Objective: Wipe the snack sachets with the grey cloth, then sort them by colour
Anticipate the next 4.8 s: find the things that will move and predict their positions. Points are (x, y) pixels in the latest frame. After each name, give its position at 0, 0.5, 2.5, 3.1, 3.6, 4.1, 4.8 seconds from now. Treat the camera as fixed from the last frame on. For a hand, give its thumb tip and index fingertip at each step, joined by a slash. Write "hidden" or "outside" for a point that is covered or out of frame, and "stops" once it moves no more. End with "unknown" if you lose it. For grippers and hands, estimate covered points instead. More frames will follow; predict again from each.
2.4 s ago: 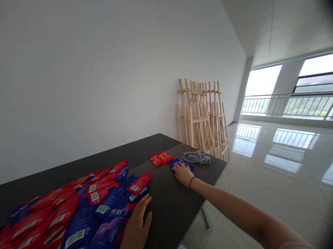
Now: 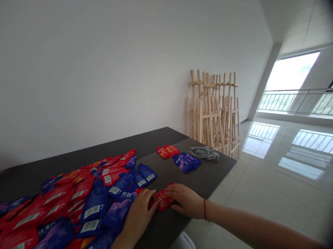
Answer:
red snack sachet: (163, 199) (166, 199) (161, 201) (163, 160) (162, 150) (162, 150) (165, 154)
left hand: (156, 201)/(158, 193) (157, 208)/(156, 207) (155, 188)/(156, 200) (148, 184)/(151, 200) (150, 186)/(156, 201) (153, 187)/(158, 201) (153, 188)/(158, 201)
right hand: (173, 204)/(163, 194) (174, 206)/(167, 187) (174, 202)/(161, 189) (168, 166)/(163, 159) (156, 156)/(157, 152) (161, 157)/(160, 152) (156, 185)/(149, 177)

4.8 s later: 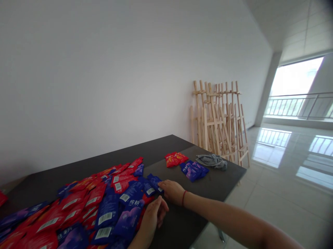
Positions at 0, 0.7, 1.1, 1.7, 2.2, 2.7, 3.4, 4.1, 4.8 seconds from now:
blue snack sachet: (155, 182) (172, 205) (173, 205) (175, 210) (181, 199) (179, 197) (187, 172) (186, 170) (189, 171)
left hand: (162, 196)/(167, 210) (163, 197)/(160, 200) (158, 201)/(161, 197) (166, 210)/(173, 205) (164, 200)/(164, 202) (164, 198)/(162, 206) (163, 198)/(163, 204) (164, 199)/(164, 205) (162, 200)/(163, 205)
right hand: (164, 193)/(157, 185) (177, 190)/(173, 200) (176, 196)/(177, 201) (174, 216)/(166, 203) (181, 195)/(177, 195) (178, 189)/(177, 193) (189, 183)/(183, 175) (189, 183)/(183, 176) (158, 192)/(152, 188)

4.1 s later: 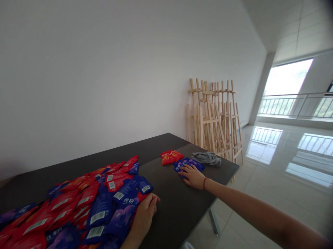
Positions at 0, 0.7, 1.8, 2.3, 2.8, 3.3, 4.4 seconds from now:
blue snack sachet: (144, 185) (144, 185) (164, 205) (161, 202) (167, 198) (168, 197) (179, 166)
left hand: (159, 196)/(159, 202) (156, 198)/(158, 202) (152, 204)/(156, 201) (150, 199)/(153, 190) (156, 195)/(154, 204) (154, 195)/(153, 195) (154, 198)/(154, 200)
right hand: (184, 180)/(178, 174) (154, 190)/(147, 186) (168, 192)/(163, 186) (169, 207)/(161, 197) (170, 200)/(168, 199) (172, 193)/(172, 196) (177, 181)/(172, 175)

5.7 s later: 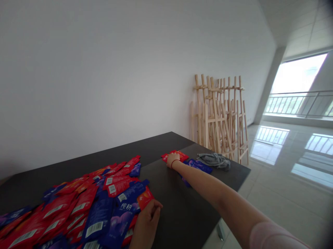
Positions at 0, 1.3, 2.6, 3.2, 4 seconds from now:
blue snack sachet: (130, 193) (130, 187) (163, 216) (168, 212) (169, 213)
left hand: (159, 208)/(161, 210) (159, 207)/(162, 206) (150, 198)/(150, 198) (149, 206)/(154, 202) (151, 211)/(162, 198)
right hand: (166, 163)/(169, 158) (145, 175)/(136, 173) (170, 214)/(160, 200) (178, 208)/(167, 192) (174, 229)/(166, 205)

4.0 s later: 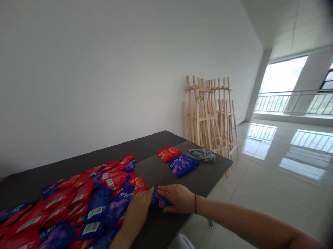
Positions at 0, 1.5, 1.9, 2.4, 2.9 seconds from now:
blue snack sachet: (159, 199) (171, 166) (168, 167) (171, 164) (170, 170)
blue snack sachet: (117, 208) (117, 208) (117, 208) (122, 192) (124, 188)
left hand: (144, 201)/(154, 190) (142, 195)/(147, 188) (142, 196)/(146, 189) (134, 194)/(134, 183) (129, 199)/(130, 183)
right hand: (163, 213)/(157, 194) (172, 176)/(168, 171) (168, 180)/(161, 175) (168, 178)/(165, 170) (166, 183)/(160, 176)

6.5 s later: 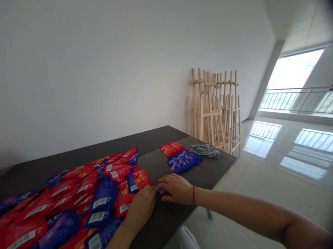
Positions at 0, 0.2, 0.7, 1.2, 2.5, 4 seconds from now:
blue snack sachet: (160, 192) (158, 190) (160, 188) (158, 189) (169, 162) (171, 165)
left hand: (154, 197)/(161, 191) (157, 194)/(161, 188) (155, 192)/(159, 190) (148, 190)/(155, 188) (145, 190)/(148, 180) (146, 191)/(150, 181)
right hand: (161, 200)/(157, 186) (161, 192)/(159, 190) (166, 191)/(158, 185) (168, 190)/(158, 186) (164, 174)/(165, 164) (152, 181)/(151, 167)

